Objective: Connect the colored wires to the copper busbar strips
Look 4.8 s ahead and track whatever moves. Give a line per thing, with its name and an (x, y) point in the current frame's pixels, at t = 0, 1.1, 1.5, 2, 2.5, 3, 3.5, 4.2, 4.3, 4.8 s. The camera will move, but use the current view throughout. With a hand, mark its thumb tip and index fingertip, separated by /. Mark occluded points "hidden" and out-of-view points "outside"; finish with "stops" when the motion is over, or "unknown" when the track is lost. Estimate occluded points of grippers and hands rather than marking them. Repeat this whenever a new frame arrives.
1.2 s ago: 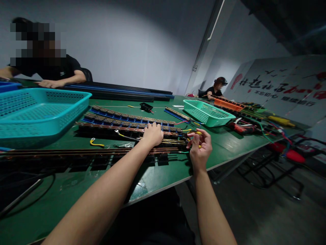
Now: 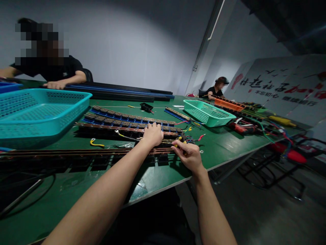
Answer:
yellow-handled pliers: (178, 144) (194, 143) (207, 148) (211, 146) (203, 149) (193, 149) (205, 150) (206, 148) (208, 151) (210, 163)
right hand: (172, 147)/(171, 145) (208, 134)/(205, 135) (211, 148)/(218, 142) (217, 146)/(220, 139) (198, 148)/(197, 148) (186, 157)/(185, 155) (208, 143)/(204, 141) (201, 146)/(210, 138) (202, 151)/(215, 141) (215, 162)/(217, 150)

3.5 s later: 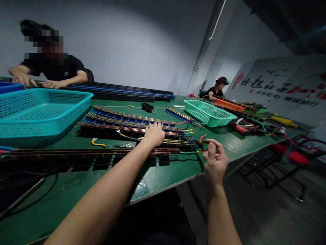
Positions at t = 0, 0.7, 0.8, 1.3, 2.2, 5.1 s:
yellow-handled pliers: (206, 150) (207, 148) (210, 152) (212, 163) (194, 172) hidden
right hand: (209, 143)/(205, 141) (203, 146)/(211, 138) (203, 151)/(217, 141) (217, 162)/(219, 150) (187, 176)/(185, 172) unknown

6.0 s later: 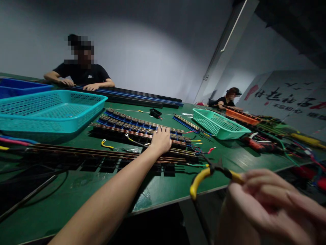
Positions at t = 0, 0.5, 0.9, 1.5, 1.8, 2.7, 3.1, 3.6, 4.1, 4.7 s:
yellow-handled pliers: (215, 171) (189, 136) (186, 132) (184, 132) (182, 137) (183, 135) (179, 136) (175, 143) (180, 145) (201, 129)
left hand: (169, 138)/(168, 133) (187, 133)/(182, 139) (180, 125)/(178, 137) (178, 123)/(175, 130) (174, 111)/(170, 130) (179, 117)/(172, 135) (179, 122)/(169, 134) (180, 129)/(169, 135) (185, 137)/(180, 141) (168, 136)/(162, 132)
right hand: (237, 184)/(241, 198) (215, 129)/(209, 125) (208, 117)/(200, 134) (204, 120)/(193, 131) (211, 120)/(196, 133) (182, 126)/(183, 133) (172, 134)/(174, 122) (163, 149)/(166, 127) unknown

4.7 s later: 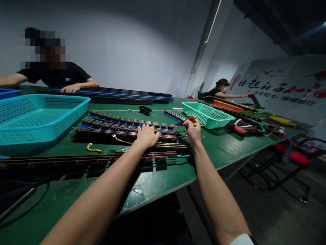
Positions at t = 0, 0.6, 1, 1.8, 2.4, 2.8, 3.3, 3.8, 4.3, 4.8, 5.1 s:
yellow-handled pliers: (190, 121) (184, 123) (178, 126) (171, 130) (197, 136) (193, 135) (182, 138) (179, 140) (188, 137) (198, 144) (197, 145)
right hand: (186, 121)/(187, 117) (181, 125)/(181, 117) (178, 129)/(173, 122) (174, 133)/(168, 126) (195, 137)/(199, 127) (189, 138)/(192, 127) (184, 141)/(177, 133) (183, 143)/(176, 135) (186, 140)/(186, 130) (194, 142)/(200, 133) (195, 144)/(199, 135)

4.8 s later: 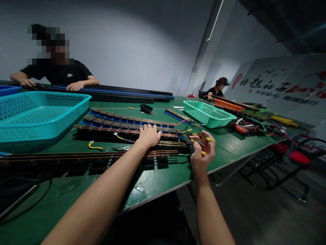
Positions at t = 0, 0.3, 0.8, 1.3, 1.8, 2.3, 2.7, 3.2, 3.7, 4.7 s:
yellow-handled pliers: (200, 143) (199, 144) (194, 141) (187, 146) (192, 144) (183, 148) (179, 148) (193, 144) (199, 145) (205, 150)
right hand: (196, 141)/(202, 132) (196, 143)/(201, 134) (192, 142)/(195, 131) (185, 148)/(181, 137) (189, 146)/(191, 134) (183, 149)/(176, 140) (183, 150)/(175, 140) (190, 148)/(191, 137) (194, 146)/(198, 137) (202, 150)/(205, 139)

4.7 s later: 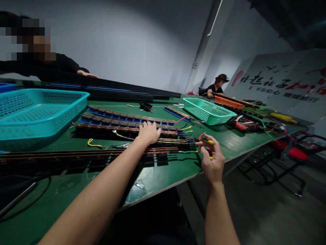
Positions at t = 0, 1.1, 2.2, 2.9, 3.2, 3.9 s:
yellow-handled pliers: (205, 147) (198, 151) (215, 159) (203, 162) (200, 167) (201, 166)
right hand: (201, 147)/(205, 136) (197, 154)/(191, 142) (215, 160)/(226, 148) (200, 163)/(201, 153) (195, 169)/(193, 157) (195, 168)/(196, 158)

